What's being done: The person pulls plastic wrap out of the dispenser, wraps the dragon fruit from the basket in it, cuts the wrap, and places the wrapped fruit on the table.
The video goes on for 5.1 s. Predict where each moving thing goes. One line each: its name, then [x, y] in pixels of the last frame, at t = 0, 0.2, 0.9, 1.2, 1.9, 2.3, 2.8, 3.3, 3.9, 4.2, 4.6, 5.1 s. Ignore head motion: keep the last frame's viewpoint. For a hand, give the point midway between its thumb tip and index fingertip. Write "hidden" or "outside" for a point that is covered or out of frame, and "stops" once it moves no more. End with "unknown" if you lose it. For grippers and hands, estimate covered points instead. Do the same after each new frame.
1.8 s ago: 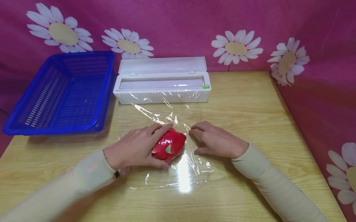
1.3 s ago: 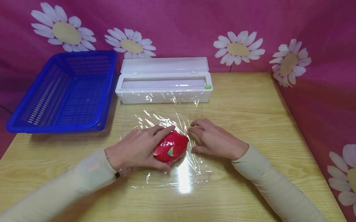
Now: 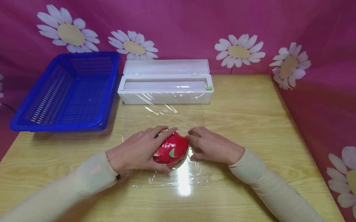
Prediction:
left hand: [176, 148] [176, 148] [171, 147] [170, 147] [155, 152] [154, 161] [145, 175] [141, 187] [142, 189] [142, 187] [142, 184] [140, 180]
right hand: [190, 147] [190, 147] [190, 149] [191, 148] [190, 147] [190, 144] [197, 134] [194, 155] [195, 186] [193, 191] [197, 186] [198, 182]

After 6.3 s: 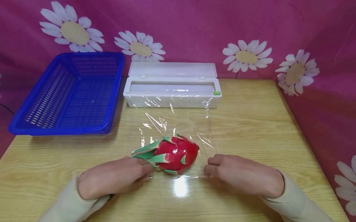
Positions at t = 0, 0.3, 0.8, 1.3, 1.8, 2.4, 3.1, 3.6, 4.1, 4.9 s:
left hand: [148, 177] [146, 174] [148, 169] [147, 162] [147, 159] [145, 157] [153, 155] [153, 152] [155, 152] [169, 151]
right hand: [212, 177] [213, 174] [212, 167] [210, 159] [207, 151] [204, 147] [197, 146] [193, 145] [191, 144] [189, 156]

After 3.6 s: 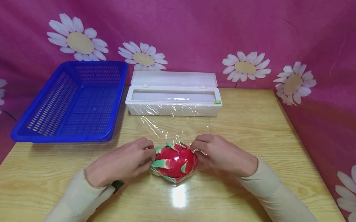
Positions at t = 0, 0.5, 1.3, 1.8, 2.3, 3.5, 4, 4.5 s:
red and green dragon fruit: [173, 162] [173, 162] [173, 163] [173, 162] [173, 157] [173, 153] [172, 149] [172, 147]
clear plastic wrap sheet: [173, 153] [174, 154] [173, 154] [173, 153] [173, 150] [173, 147] [173, 144] [173, 143]
left hand: [154, 160] [156, 159] [170, 158] [167, 159] [167, 154] [167, 146] [167, 140] [165, 137]
right hand: [194, 153] [192, 151] [190, 164] [191, 164] [188, 160] [187, 151] [187, 153] [184, 148]

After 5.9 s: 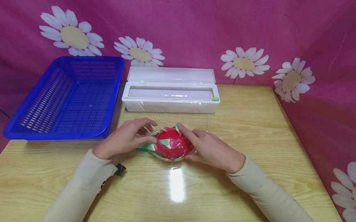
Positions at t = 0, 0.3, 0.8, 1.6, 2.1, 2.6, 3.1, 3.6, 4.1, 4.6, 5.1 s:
red and green dragon fruit: [170, 144] [170, 143] [170, 141] [169, 138] [168, 135] [169, 134] [169, 133] [169, 134] [169, 133] [169, 130] [169, 128]
clear plastic wrap sheet: [171, 139] [171, 139] [170, 136] [169, 134] [169, 132] [170, 130] [170, 130] [170, 130] [170, 129] [170, 127] [170, 125]
right hand: [183, 141] [183, 141] [184, 140] [183, 136] [182, 135] [182, 136] [184, 135] [183, 135] [183, 130] stops

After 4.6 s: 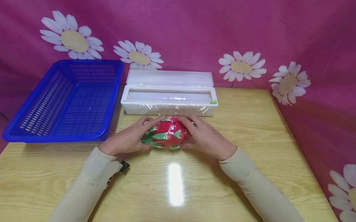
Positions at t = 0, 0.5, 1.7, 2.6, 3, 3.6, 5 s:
red and green dragon fruit: [167, 132] [168, 131] [170, 128] [171, 128] [170, 127] [169, 126] [170, 124]
clear plastic wrap sheet: [168, 129] [168, 128] [170, 125] [170, 125] [170, 124] stops
left hand: [162, 132] [160, 131] [161, 128] [159, 125] [159, 126] [158, 127] [155, 124]
right hand: [180, 132] [182, 132] [183, 128] [182, 128] [181, 128] [183, 129] [189, 122]

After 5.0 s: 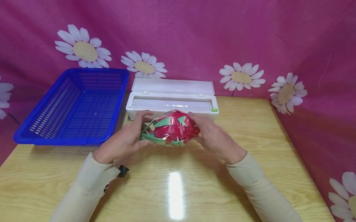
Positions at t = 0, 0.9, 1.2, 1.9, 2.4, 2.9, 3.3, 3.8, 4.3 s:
red and green dragon fruit: [173, 128] [174, 123] [174, 122] [176, 120] [176, 119] [175, 115] [174, 113] [175, 111] [175, 109]
clear plastic wrap sheet: [173, 126] [174, 122] [174, 120] [176, 119] [176, 118] [175, 115] [174, 113] [175, 111] [175, 109]
left hand: [158, 128] [160, 123] [160, 122] [158, 122] [157, 121] [156, 117] [153, 116] stops
right hand: [190, 127] [194, 125] [196, 124] [196, 122] [197, 121] [197, 118] [198, 115] [198, 113] [199, 112]

